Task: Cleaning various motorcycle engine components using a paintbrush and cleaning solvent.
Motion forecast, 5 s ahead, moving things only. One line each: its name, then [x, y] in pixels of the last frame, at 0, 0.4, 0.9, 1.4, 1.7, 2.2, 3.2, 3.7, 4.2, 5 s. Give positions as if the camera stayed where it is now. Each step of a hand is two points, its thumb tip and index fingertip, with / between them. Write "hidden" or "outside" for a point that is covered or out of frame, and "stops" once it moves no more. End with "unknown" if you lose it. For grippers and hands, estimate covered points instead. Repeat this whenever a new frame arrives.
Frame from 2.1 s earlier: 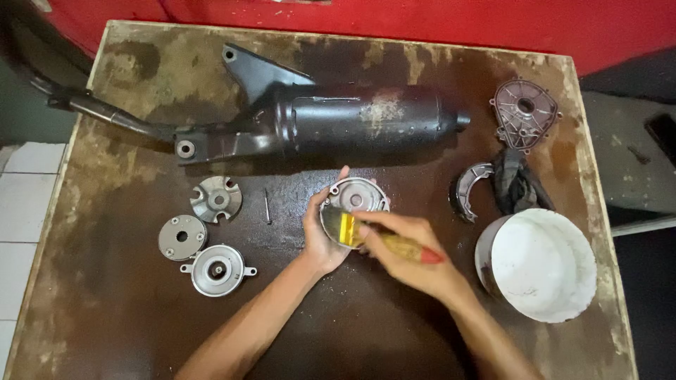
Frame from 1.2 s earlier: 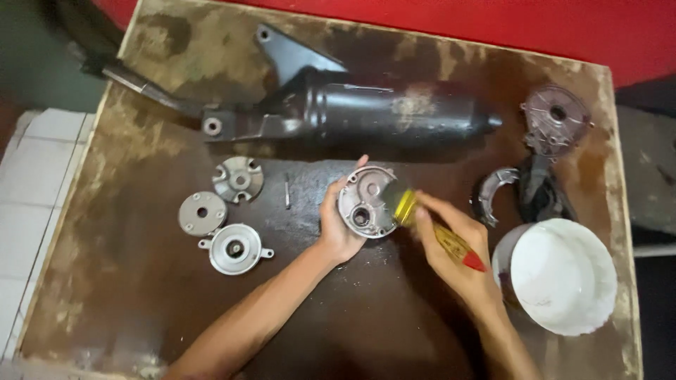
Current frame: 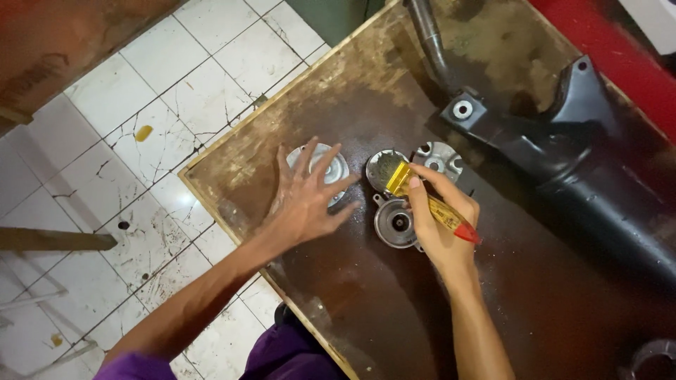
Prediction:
large round silver gear cover: [317, 174] [304, 181] stops
small silver cap with two mounting ears: [399, 223] [388, 213] [529, 281] [566, 306] [575, 286] [539, 268] [532, 257] [518, 249] [516, 245] [529, 253]
yellow paintbrush with red tip: [423, 197] [472, 224] [618, 358] outside outside [592, 331] [587, 316] [577, 325] [588, 329] [596, 313]
left hand: [354, 208]/[359, 177] [385, 243]/[395, 191] [520, 316]/[522, 256] [567, 320]/[563, 280] [562, 250]/[575, 257] [527, 233]/[543, 235] [517, 222]/[542, 225] [504, 215]/[525, 222] [499, 211]/[523, 231] [513, 222]/[534, 224]
right hand: [413, 182]/[411, 167] [459, 201]/[458, 187] [619, 339]/[610, 318] outside outside [592, 312]/[594, 298] [596, 290]/[597, 273] [570, 299]/[568, 285] [566, 305]/[562, 289] [581, 292]/[582, 275]

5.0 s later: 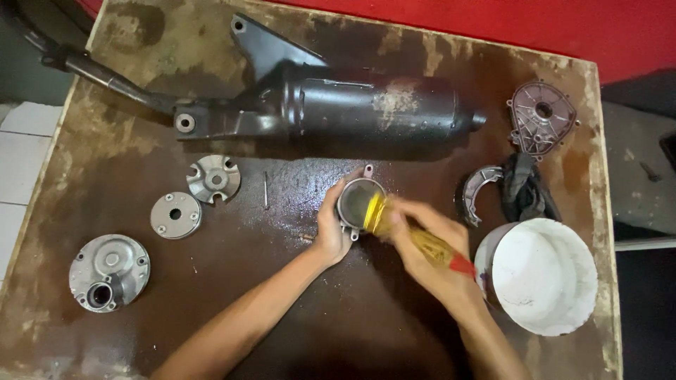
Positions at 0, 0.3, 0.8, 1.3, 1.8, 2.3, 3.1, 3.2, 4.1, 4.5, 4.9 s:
yellow paintbrush with red tip: [409, 232] [413, 228] [410, 241] [406, 245] [437, 230] [438, 226] [418, 250] [424, 235] [417, 236] [425, 230] [425, 231]
right hand: [389, 222]/[386, 206] [404, 207]/[402, 189] [401, 214]/[400, 196] [391, 229]/[385, 211] [409, 221]/[403, 204] [419, 219]/[433, 225] [397, 237]/[410, 242] [405, 222]/[413, 230] [389, 237]/[399, 242] [407, 219]/[415, 226] [411, 217]/[419, 224]

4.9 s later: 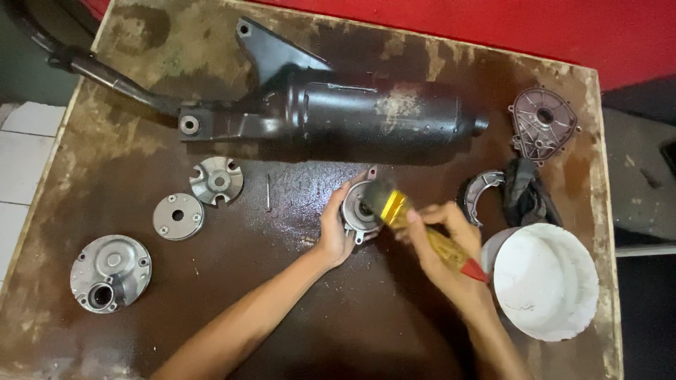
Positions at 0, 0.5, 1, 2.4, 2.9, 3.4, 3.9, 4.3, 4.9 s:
small silver cap with two mounting ears: [365, 206] [361, 208] [360, 200] [368, 202] [359, 200] [353, 201] [351, 197] [359, 202] [355, 197]
yellow paintbrush with red tip: [425, 232] [420, 237] [423, 241] [417, 245] [420, 230] [418, 226] [440, 209] [485, 168] [471, 161]
left hand: [343, 184]/[371, 171] [358, 183]/[363, 176] [351, 186]/[369, 171] [337, 179]/[372, 162] [322, 173]/[367, 162] [324, 174]/[361, 168] [328, 172]/[357, 166] [343, 177]/[365, 173] [328, 168]/[369, 169]
right hand: [411, 218]/[419, 225] [405, 223]/[414, 229] [412, 223]/[426, 231] [397, 236]/[410, 240] [403, 223]/[408, 227] [408, 212]/[420, 216] [472, 206]/[470, 198] [506, 156]/[510, 151] [506, 196]/[540, 154]

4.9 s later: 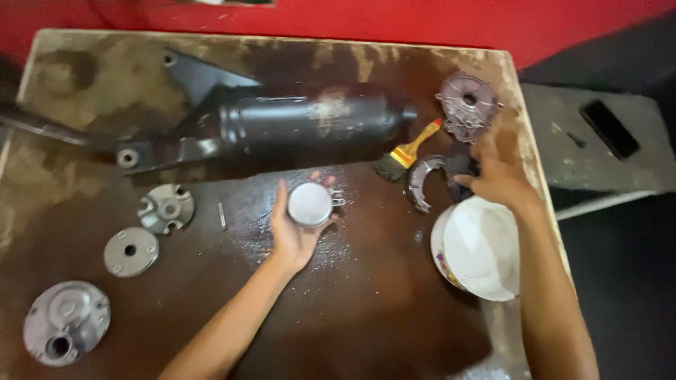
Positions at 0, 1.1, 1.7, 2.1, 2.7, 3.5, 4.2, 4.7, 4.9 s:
dark gray rag: [463, 172] [323, 210] [306, 231] [307, 227] [312, 214] [302, 230] [315, 205] [324, 205] [313, 209]
left hand: [279, 180]/[319, 176] [288, 187]/[323, 186] [269, 186]/[311, 182] [265, 192]/[315, 186] [267, 189]/[315, 183] [264, 190]/[317, 186] [259, 191]/[305, 180] [266, 192]/[310, 182] [265, 190]/[313, 182]
right hand: [453, 181]/[475, 138] [316, 211]/[316, 208] [312, 224]/[312, 200] [316, 213]/[316, 197] [312, 218]/[313, 207] [314, 216]/[314, 204] [308, 212]/[308, 197] [316, 213]/[314, 207] [310, 214]/[309, 202]

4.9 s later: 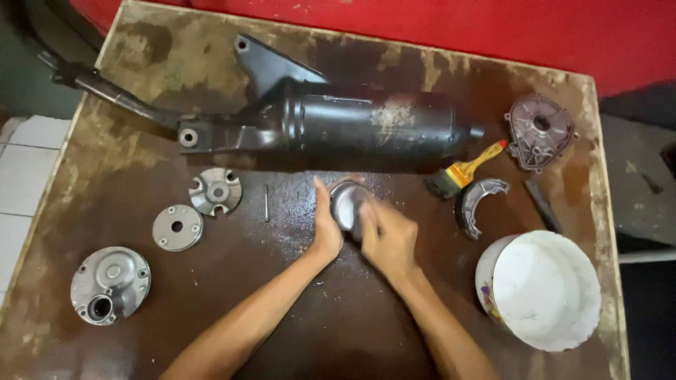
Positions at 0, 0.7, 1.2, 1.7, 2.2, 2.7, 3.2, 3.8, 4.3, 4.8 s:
dark gray rag: [360, 211] [363, 209] [364, 209] [363, 207] [357, 213] [355, 228] [354, 211] [360, 211] [348, 216] [344, 220]
left hand: [311, 182]/[359, 182] [311, 185]/[358, 182] [314, 181]/[357, 184] [320, 185]/[358, 186] [325, 184]/[353, 182] [320, 180]/[351, 184] [323, 183]/[358, 185] [325, 184]/[360, 185] [318, 181]/[356, 186] [320, 186]/[363, 186]

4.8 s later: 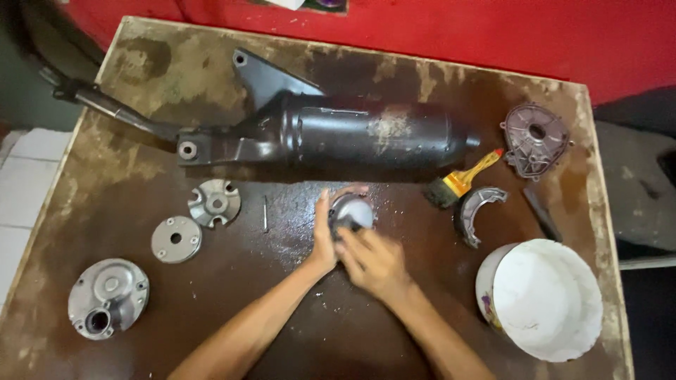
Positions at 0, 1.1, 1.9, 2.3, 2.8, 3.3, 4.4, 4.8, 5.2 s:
dark gray rag: [344, 227] [386, 218] [357, 213] [379, 196] [364, 206] [358, 213] [345, 230] [383, 208] [364, 214]
left hand: [320, 193]/[363, 193] [372, 214]/[366, 210] [335, 192]/[363, 178] [348, 194]/[367, 191] [341, 191]/[362, 186] [322, 188]/[350, 182] [337, 196]/[362, 191] [345, 193]/[366, 192] [335, 187]/[360, 185]
right hand: [352, 229]/[355, 218] [389, 212]/[396, 197] [360, 218]/[363, 202] [368, 213]/[370, 195] [356, 222]/[358, 204] [356, 223]/[359, 209] [360, 227]/[364, 220] [372, 216]/[375, 209] [362, 218]/[367, 210]

